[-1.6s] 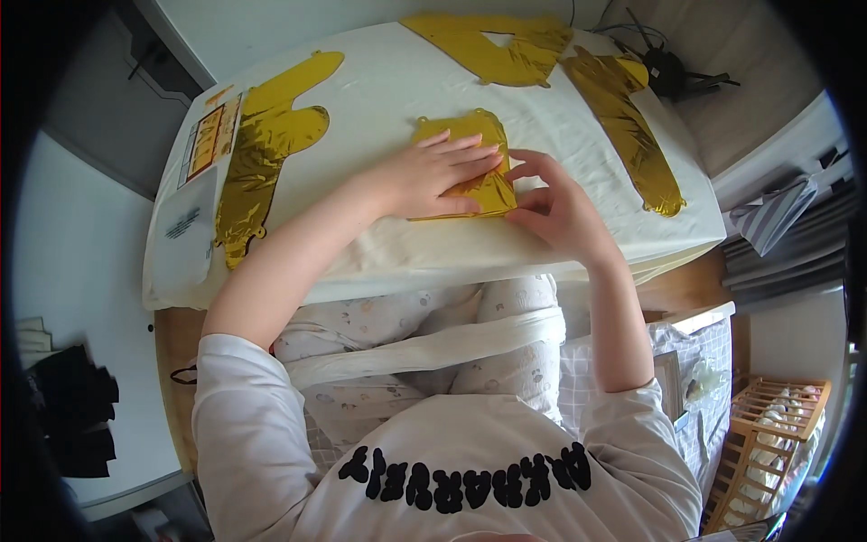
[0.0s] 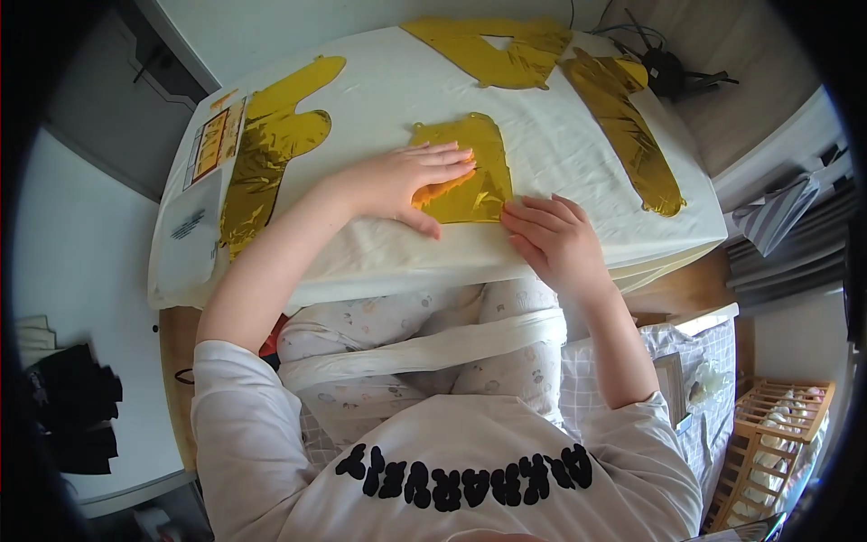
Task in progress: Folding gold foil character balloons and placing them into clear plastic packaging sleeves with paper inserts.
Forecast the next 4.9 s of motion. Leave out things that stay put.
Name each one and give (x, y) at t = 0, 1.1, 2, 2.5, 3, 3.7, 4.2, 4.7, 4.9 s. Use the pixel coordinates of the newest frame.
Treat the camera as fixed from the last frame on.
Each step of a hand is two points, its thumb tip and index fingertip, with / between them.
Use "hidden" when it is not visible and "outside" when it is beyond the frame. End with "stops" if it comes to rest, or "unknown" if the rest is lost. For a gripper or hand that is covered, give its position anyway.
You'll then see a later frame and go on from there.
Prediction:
folded gold foil balloon: (461, 171) (466, 169) (465, 172) (465, 171) (462, 173) (465, 191) (461, 206) (463, 237) (461, 241)
left hand: (436, 238)/(471, 162) (499, 199)/(509, 158) (502, 215)/(514, 167) (502, 213)/(514, 164) (460, 169)/(472, 129) (427, 265)/(444, 162) (427, 292)/(453, 235) (430, 292)/(450, 277) (430, 292)/(451, 277)
right hand: (518, 237)/(509, 217) (535, 238)/(527, 214) (537, 240)/(521, 221) (543, 227)/(531, 203) (522, 229)/(509, 207) (519, 245)/(503, 216) (518, 267)/(515, 239) (518, 281)/(516, 276) (519, 281)/(515, 277)

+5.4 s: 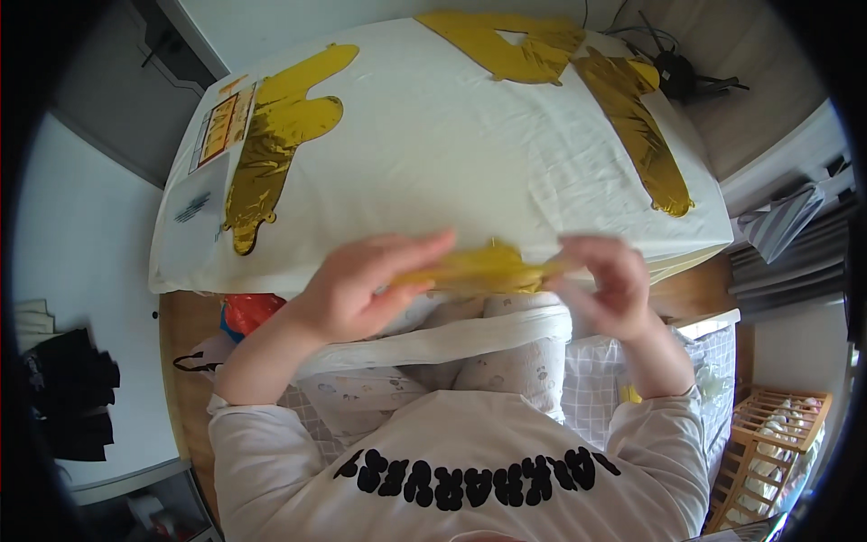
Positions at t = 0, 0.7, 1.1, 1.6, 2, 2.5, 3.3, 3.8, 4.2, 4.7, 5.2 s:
folded gold foil balloon: (481, 270) (501, 202) (505, 201) (496, 204) (493, 205) (493, 204) (498, 205) (547, 180) (557, 173) (512, 213) (490, 222)
left hand: (420, 278)/(446, 243) (475, 205)/(490, 146) (479, 209)/(489, 147) (474, 208)/(492, 152) (486, 175)/(492, 130) (487, 181)/(488, 125) (498, 182)/(502, 129) (539, 162)/(538, 125) (548, 156)/(549, 124) (512, 194)/(515, 157) (493, 197)/(501, 144)
right hand: (546, 275)/(556, 244) (508, 142)/(503, 130) (502, 151)/(507, 141) (503, 156)/(505, 145) (502, 158)/(504, 145) (494, 144)/(495, 131) (500, 142)/(502, 126) (535, 135)/(525, 112) (553, 126)/(543, 109) (544, 168)/(526, 158) (523, 184)/(510, 176)

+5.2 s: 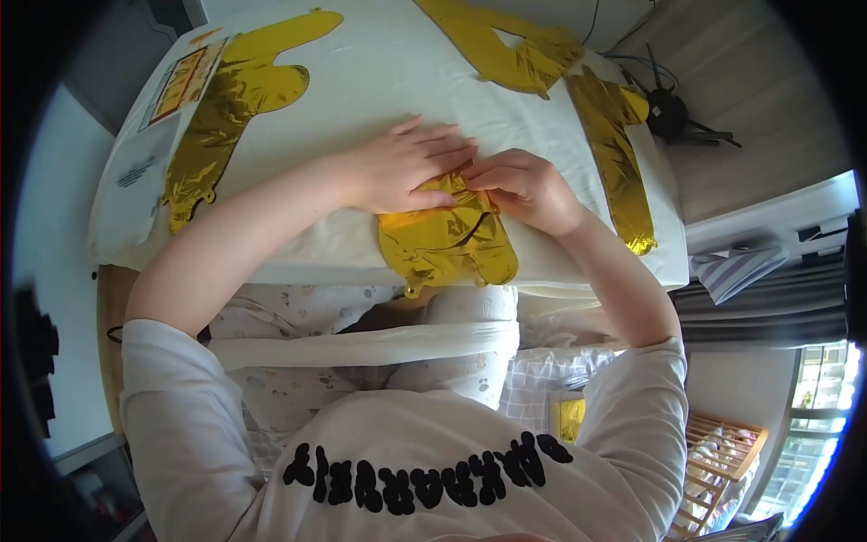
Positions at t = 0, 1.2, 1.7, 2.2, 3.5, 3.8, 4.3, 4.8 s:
folded gold foil balloon: (444, 230) (442, 224) (438, 211) (435, 204) stops
left hand: (452, 205)/(471, 148) (445, 224)/(467, 148) (434, 191)/(472, 138) (391, 189)/(396, 142) unknown
right hand: (487, 195)/(475, 186) (493, 217)/(481, 204) (471, 196)/(471, 188) (460, 188)/(461, 180) (469, 197)/(470, 178) (464, 207)/(469, 179) (475, 177)/(485, 165) (478, 229)/(476, 199)

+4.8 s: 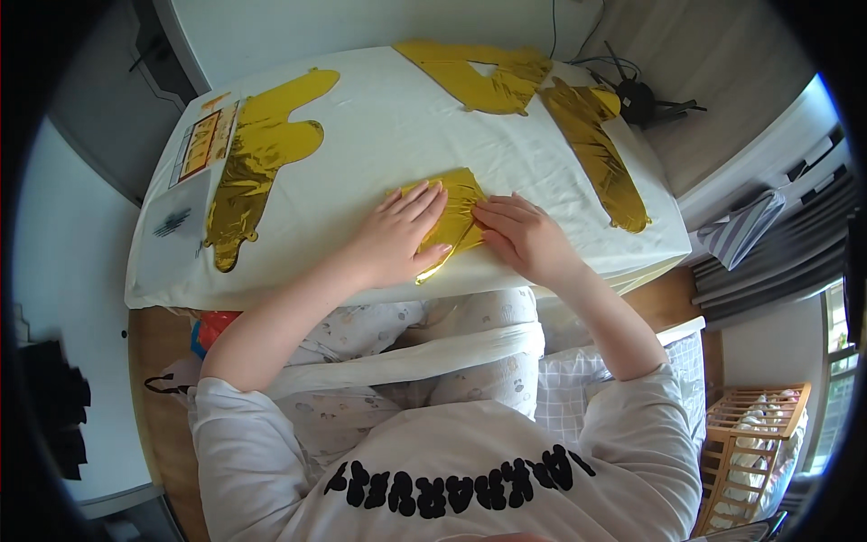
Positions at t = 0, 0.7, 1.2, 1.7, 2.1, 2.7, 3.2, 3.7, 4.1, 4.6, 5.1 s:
left hand: (442, 247)/(437, 191) (449, 231)/(422, 185) (446, 219)/(469, 178) (444, 219)/(471, 195) (448, 214)/(466, 187) (445, 214)/(470, 184) (449, 217)/(468, 185) (434, 201)/(463, 171) (402, 196)/(418, 175) (393, 264)/(408, 230) (429, 291)/(428, 231)
right hand: (486, 237)/(480, 212) (476, 235)/(465, 212) (483, 229)/(472, 210) (500, 221)/(494, 207) (484, 251)/(470, 232) (484, 255)/(470, 241) (475, 240)/(461, 227) (458, 211)/(456, 201) (454, 207)/(451, 199) stops

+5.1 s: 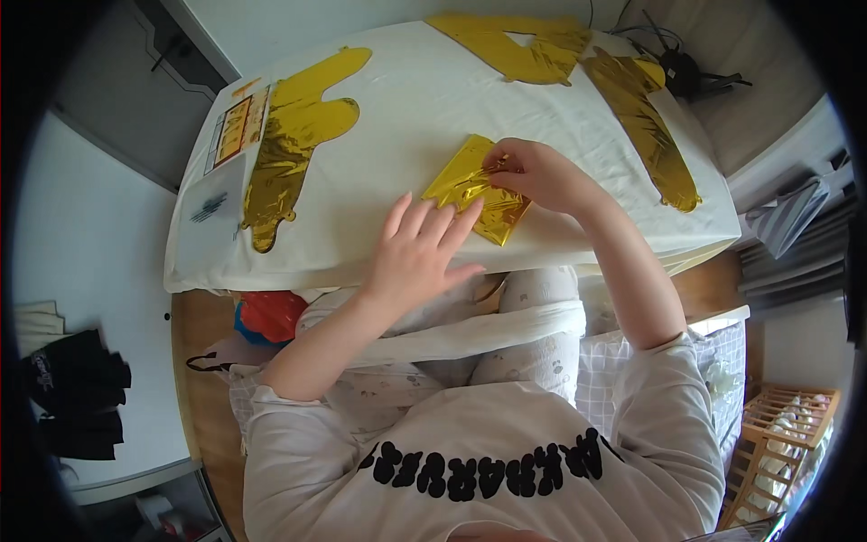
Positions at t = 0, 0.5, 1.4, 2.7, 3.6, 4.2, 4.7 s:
folded gold foil balloon: (480, 190) (477, 190) (487, 196) (489, 229) (485, 178) (482, 192) (470, 189)
left hand: (473, 268)/(471, 206) (490, 256)/(490, 204) (491, 257)/(494, 215) (470, 275)/(513, 207) (483, 184)/(457, 128) (497, 222)/(464, 146) (463, 245)/(414, 159)
right hand: (494, 177)/(492, 168) (506, 176)/(504, 160) (527, 253)/(520, 221) (526, 254)/(511, 238) (495, 157)/(499, 147) (477, 193)/(460, 139) (474, 220)/(458, 159)

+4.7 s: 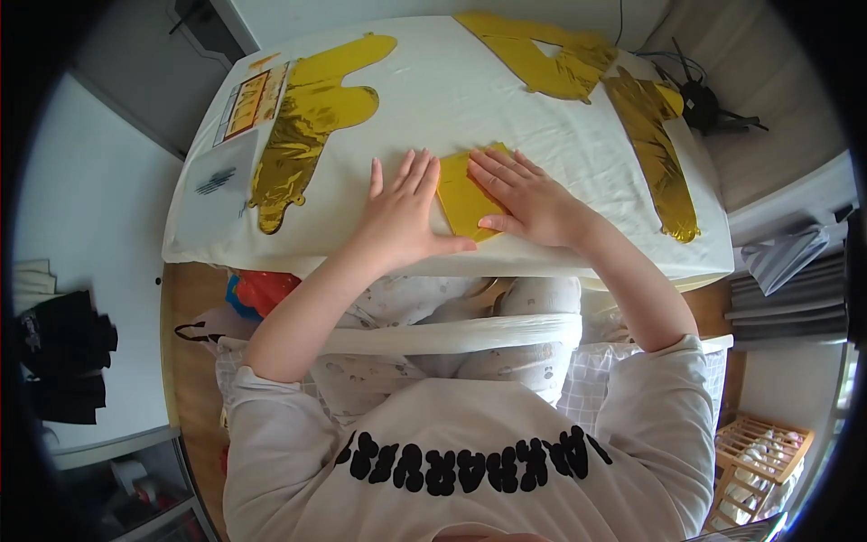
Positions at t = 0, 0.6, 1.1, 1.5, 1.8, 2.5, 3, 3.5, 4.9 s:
printed paper insert card: (252, 103) (252, 103) (252, 103) (252, 103) (252, 103) (252, 103) (243, 107) (255, 100) (349, 171)
left hand: (467, 246)/(429, 157) (468, 250)/(421, 158) (464, 260)/(421, 161) (441, 278)/(456, 237) (435, 283)/(456, 242) (423, 262)/(443, 210) (275, 99)/(256, 90) (284, 101)/(263, 93) (283, 189)/(287, 169)
right hand: (481, 224)/(472, 162) (465, 213)/(464, 164) (475, 248)/(444, 180) (476, 248)/(443, 175) unknown

